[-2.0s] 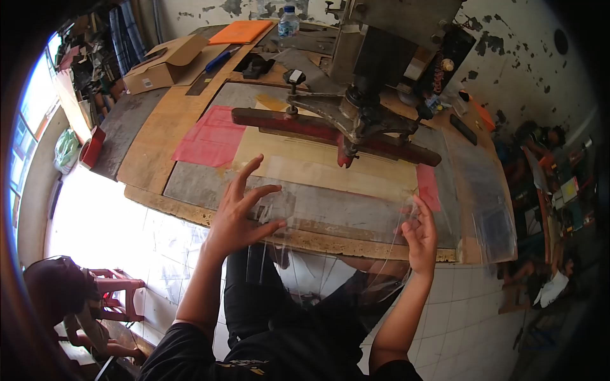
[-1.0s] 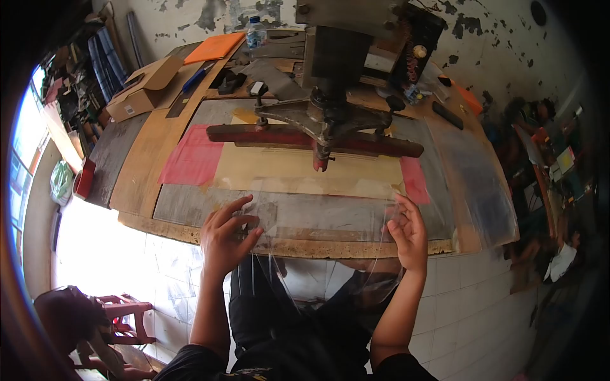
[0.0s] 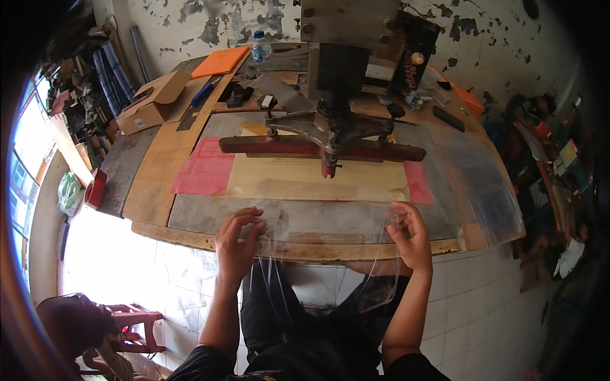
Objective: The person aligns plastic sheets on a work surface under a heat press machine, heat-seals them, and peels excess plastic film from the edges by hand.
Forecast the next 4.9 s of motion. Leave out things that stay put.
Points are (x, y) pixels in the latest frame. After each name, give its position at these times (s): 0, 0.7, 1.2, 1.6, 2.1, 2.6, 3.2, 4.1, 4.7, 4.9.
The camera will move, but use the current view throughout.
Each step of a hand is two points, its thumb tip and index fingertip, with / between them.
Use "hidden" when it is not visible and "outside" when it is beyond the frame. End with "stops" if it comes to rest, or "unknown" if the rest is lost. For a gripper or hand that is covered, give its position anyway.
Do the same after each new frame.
clear plastic sheet: (326, 255) (328, 256) (326, 255) (323, 251) (326, 247) (320, 251) (334, 254) (328, 270) (330, 267) (329, 265)
left hand: (262, 225)/(256, 221) (271, 241)/(261, 234) (264, 225)/(258, 223) (257, 211)/(255, 212) (266, 206)/(261, 202) (257, 203)/(257, 205) (267, 221)/(266, 224) (268, 232)/(259, 227) (265, 213)/(265, 208) (266, 212)/(268, 212)
right hand: (387, 229)/(393, 204) (394, 226)/(402, 207) (395, 228)/(404, 205) (388, 230)/(397, 202) (385, 220)/(390, 199) (379, 216)/(381, 209) (415, 217)/(409, 216) (420, 226)/(410, 230) (408, 218)/(404, 217) (404, 218)/(400, 217)

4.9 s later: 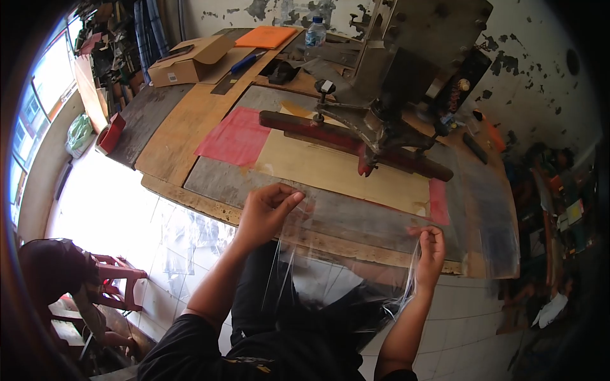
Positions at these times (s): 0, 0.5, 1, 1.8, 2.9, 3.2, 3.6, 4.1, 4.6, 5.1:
left hand: (298, 195)/(298, 196) (298, 196)/(299, 200) (293, 192)/(294, 195) (292, 191)/(294, 196) (297, 196)/(299, 200) (298, 196)/(299, 201) (297, 197)/(298, 202) (297, 197)/(298, 202) (153, 129)/(136, 125) (248, 192)/(237, 174)

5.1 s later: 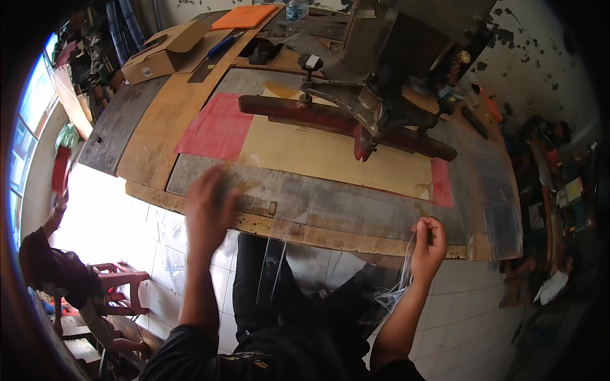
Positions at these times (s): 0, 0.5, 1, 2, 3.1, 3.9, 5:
clear plastic sheet: (339, 248) (346, 251) (343, 252) (351, 259) (344, 263) (344, 275) (352, 219)
left hand: (233, 190)/(219, 170) (297, 204)/(294, 200) (292, 201)/(295, 200) (291, 200)/(295, 202) (281, 232)/(279, 235) (269, 217)/(274, 212) (297, 144)/(294, 137)
right hand: (420, 222)/(420, 222) (425, 225)/(425, 224) (427, 224)/(425, 223) (426, 225)/(423, 225) (410, 259)/(416, 251) (446, 233)/(441, 231) (413, 167)/(416, 165)

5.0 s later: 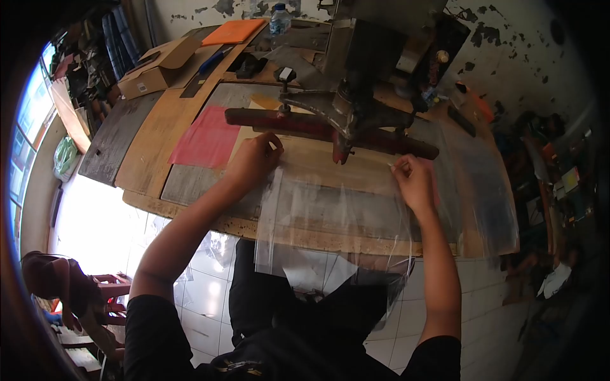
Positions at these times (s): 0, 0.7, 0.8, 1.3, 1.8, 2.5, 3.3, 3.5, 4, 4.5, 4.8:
clear plastic sheet: (335, 221) (338, 208) (339, 207) (337, 201) (338, 201) (334, 199) (338, 203) stops

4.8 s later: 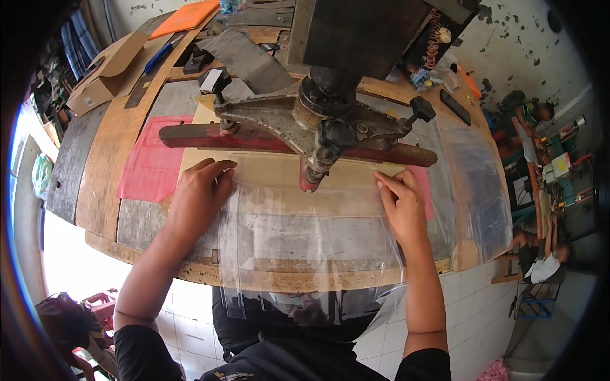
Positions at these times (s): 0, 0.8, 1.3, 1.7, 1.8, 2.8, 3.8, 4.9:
clear plastic sheet: (311, 242) (302, 234) (302, 231) (301, 231) (300, 231) (300, 232) (301, 234) (303, 243)
left hand: (228, 176)/(231, 165) (227, 179)/(232, 168) (229, 177)/(233, 166) (229, 176)/(232, 164) (229, 176)/(232, 164) (229, 173)/(233, 162) (230, 176)/(232, 165) (231, 180)/(230, 178)

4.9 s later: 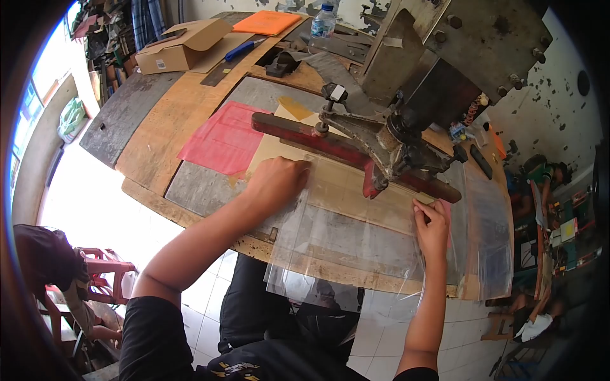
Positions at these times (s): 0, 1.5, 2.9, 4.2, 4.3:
left hand: (305, 174)/(302, 172) (294, 207)/(296, 187) (265, 200)/(263, 186) (224, 180)/(222, 174) unknown
right hand: (416, 208)/(416, 198) (417, 208)/(416, 199) (436, 260)/(441, 250) stops

